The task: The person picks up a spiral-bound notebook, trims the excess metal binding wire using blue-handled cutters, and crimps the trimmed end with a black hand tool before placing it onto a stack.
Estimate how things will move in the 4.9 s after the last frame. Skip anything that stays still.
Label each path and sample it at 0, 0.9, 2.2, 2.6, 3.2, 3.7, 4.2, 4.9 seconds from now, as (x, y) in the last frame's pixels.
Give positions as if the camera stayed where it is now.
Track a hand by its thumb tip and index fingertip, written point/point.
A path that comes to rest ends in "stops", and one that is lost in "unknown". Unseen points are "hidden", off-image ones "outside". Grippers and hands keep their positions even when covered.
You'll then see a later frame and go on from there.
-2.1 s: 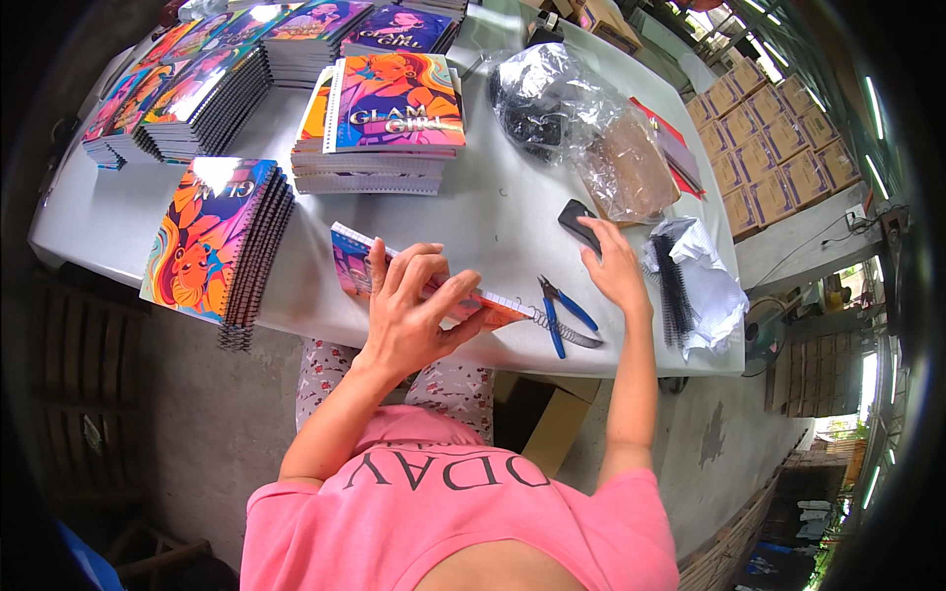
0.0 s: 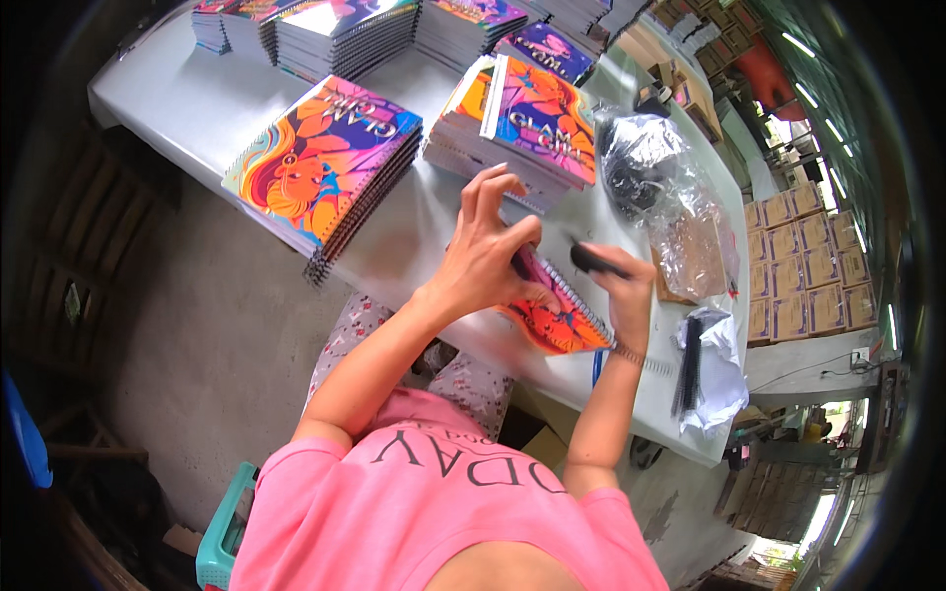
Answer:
colorful Glam Girl notebook: (554, 307) (553, 318) (580, 239) (582, 238) (553, 255) (323, 129) (326, 156) (323, 146)
colorful Glam Girl notebook: (542, 118) (542, 118) (542, 118) (542, 118) (542, 118) (542, 118) (542, 118) (564, 115)
blue-handled cutters: (599, 363) hidden (567, 314) (560, 321) (606, 339) (616, 353) stops
black hand tool: (596, 262) (568, 248) (648, 298) stops
black spiral binding coil: (591, 318) (570, 310) (591, 243) (593, 243) (565, 224) (278, 89) (287, 116) (277, 118)
left hand: (550, 294)/(526, 241) (542, 308)/(510, 216) (524, 263)/(558, 239) (526, 269)/(555, 243) (407, 220)/(412, 181) (228, 159)/(217, 138) (231, 164)/(244, 152) (540, 144)/(496, 109)
right hand: (596, 269)/(587, 253) (572, 258)/(559, 236) (537, 336)/(554, 295) (539, 344)/(556, 299) (601, 334)/(629, 317) (399, 82)/(423, 56) (394, 113)/(403, 88) (570, 143)/(591, 143)

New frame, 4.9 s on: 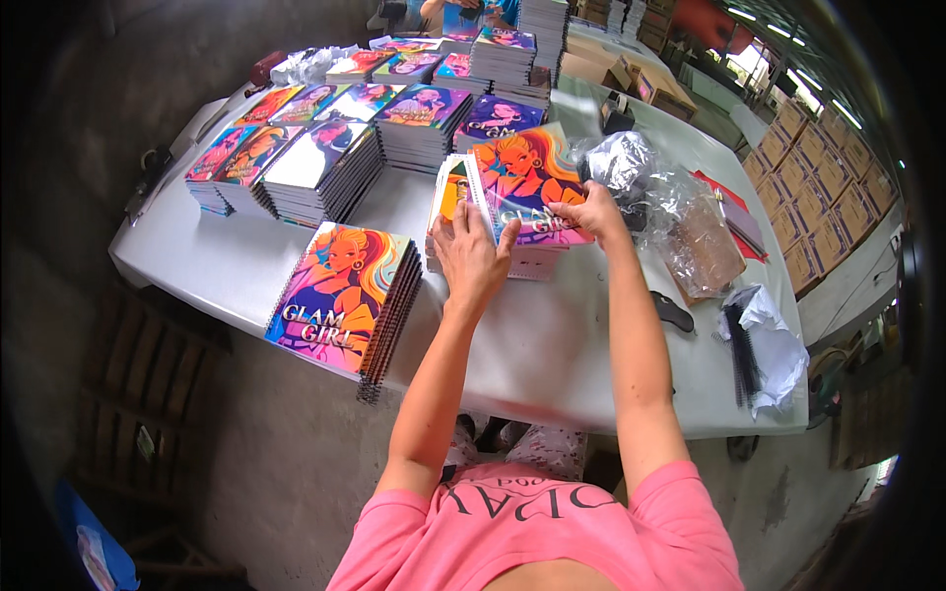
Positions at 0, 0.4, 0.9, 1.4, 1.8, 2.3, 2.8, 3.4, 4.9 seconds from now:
colorful Glam Girl notebook: (529, 185) (558, 193) (613, 282) (543, 345) (551, 340) (555, 342) (549, 346) (551, 342) (534, 332)
black hand tool: (671, 312) (671, 312) (671, 312) (671, 312) (671, 312) (671, 312) (671, 312) (671, 312) (637, 381)
black spiral binding coil: hidden hidden hidden hidden hidden (770, 326) (676, 367) (659, 382) (673, 423)
left hand: (516, 224)/(471, 205) (536, 230)/(493, 200) (504, 303)/(483, 273) (510, 360)/(474, 320) (584, 355)/(594, 327) (583, 373)/(604, 354) (598, 380)/(608, 343) (616, 374)/(613, 334) (602, 377)/(591, 329)
right hand: (548, 205)/(568, 194) (563, 208)/(586, 194) (636, 341)/(695, 286) (566, 372)/(575, 358) (575, 400)/(581, 358) (767, 316)/(772, 313) (648, 364)/(652, 345) (635, 389)/(630, 373) (637, 368)/(634, 368)

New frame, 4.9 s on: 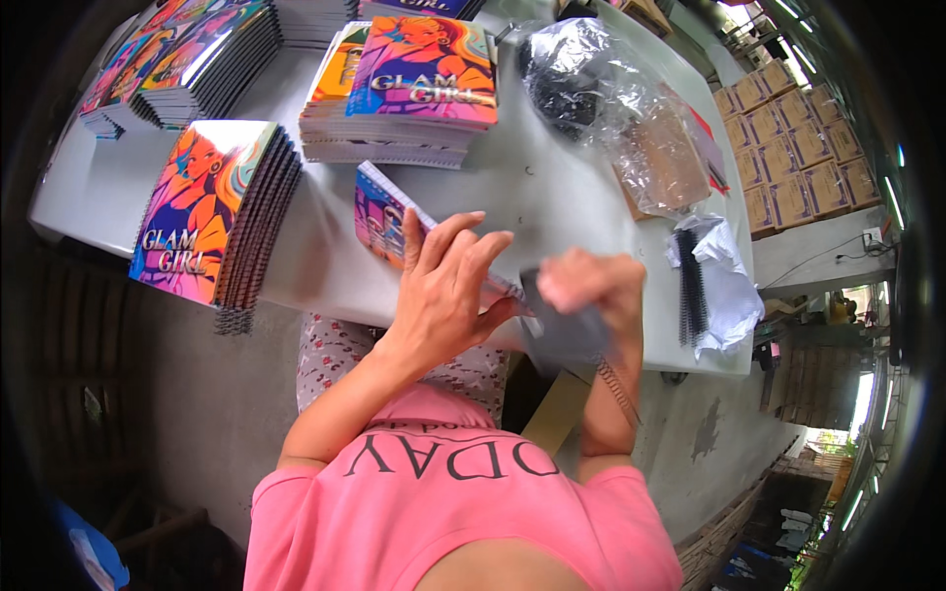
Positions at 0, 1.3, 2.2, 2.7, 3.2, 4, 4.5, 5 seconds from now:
colorful Glam Girl notebook: (421, 244) (470, 270) (483, 278) (491, 205) (501, 207) (361, 257) (36, 310) (212, 212)
blue-handled cutters: (573, 304) (573, 304) (573, 304) (572, 289) (483, 306) (591, 304) stops
black hand tool: (562, 322) (470, 237) (576, 185) (611, 225) stops
black spiral binding coil: (606, 377) (539, 292) (499, 254) (505, 198) (512, 201) (365, 167) hidden (278, 207)
left hand: (518, 302)/(504, 242) (477, 264)/(409, 196) (433, 211)/(414, 226) (449, 254)/(447, 211) (438, 258)/(456, 214) (209, 266)/(202, 245) unknown
right hand: (565, 299)/(560, 302) (493, 241)/(468, 218) (597, 205)/(589, 179) (555, 305)/(575, 278) (467, 330)/(473, 282) (557, 271)/(573, 208) unknown

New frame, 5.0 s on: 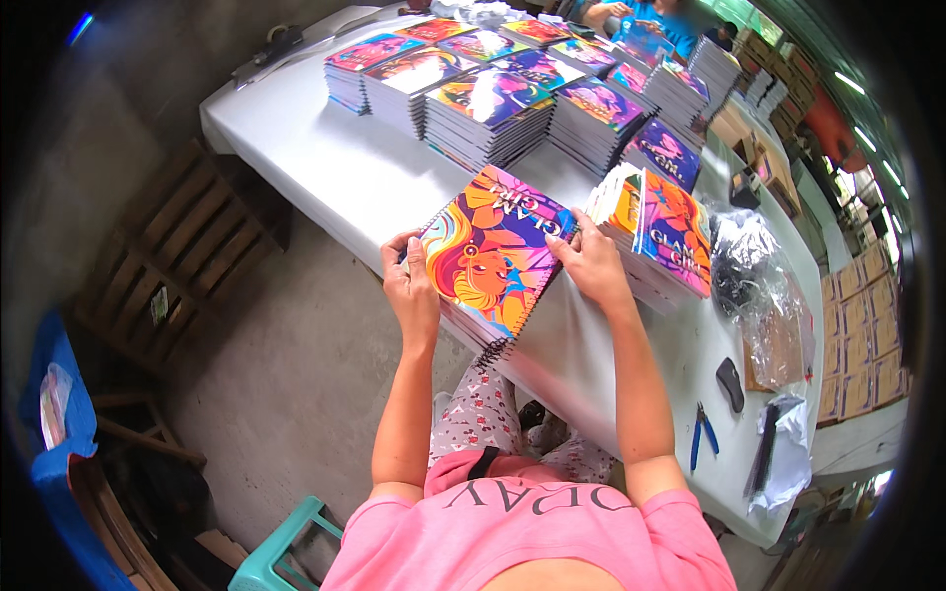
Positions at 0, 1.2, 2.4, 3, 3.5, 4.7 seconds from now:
colorful Glam Girl notebook: (673, 229) (721, 253) (639, 367) (634, 375) (634, 365) (636, 363)
black spiral binding coil: hidden hidden hidden (743, 445) (719, 422) (712, 427)
left hand: (412, 240)/(419, 236) (684, 281)/(661, 213) (675, 410)/(694, 396) (684, 421)/(690, 388) stops
right hand: (551, 240)/(579, 211) (743, 285)/(754, 281) (761, 438)/(773, 432) (731, 434)/(733, 417) (717, 424)/(717, 414) (706, 433)/(717, 413)

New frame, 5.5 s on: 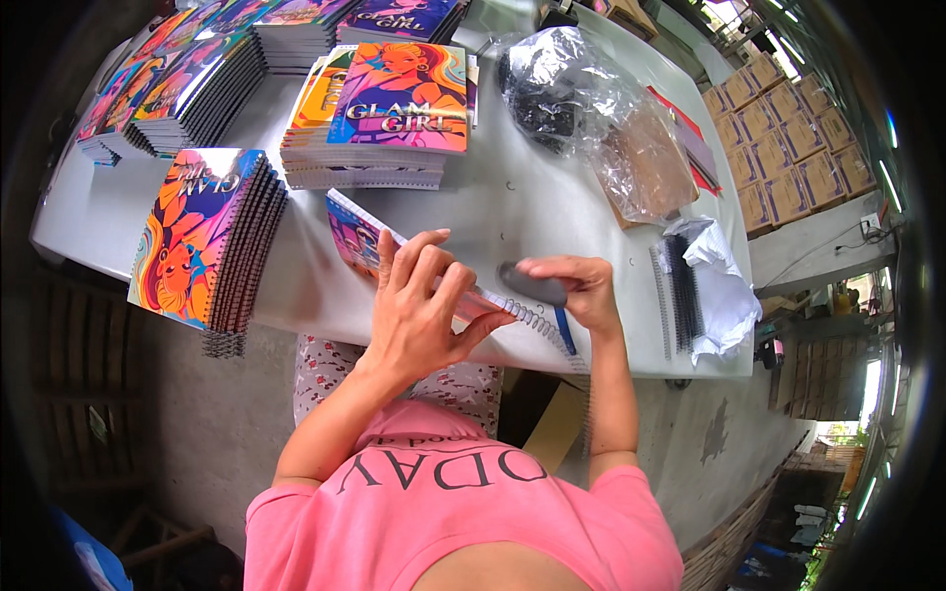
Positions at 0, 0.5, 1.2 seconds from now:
colorful Glam Girl notebook: (402, 263) (386, 253) (457, 284)
black hand tool: (532, 282) (538, 321) (477, 233)
black spiral binding coil: (559, 340) (597, 380) (506, 289)
left hand: (499, 316)/(468, 281) (491, 303)/(458, 235) (455, 275)/(402, 230)
right hand: (537, 290)/(534, 276) (531, 286)/(524, 269) (496, 244)/(491, 245)

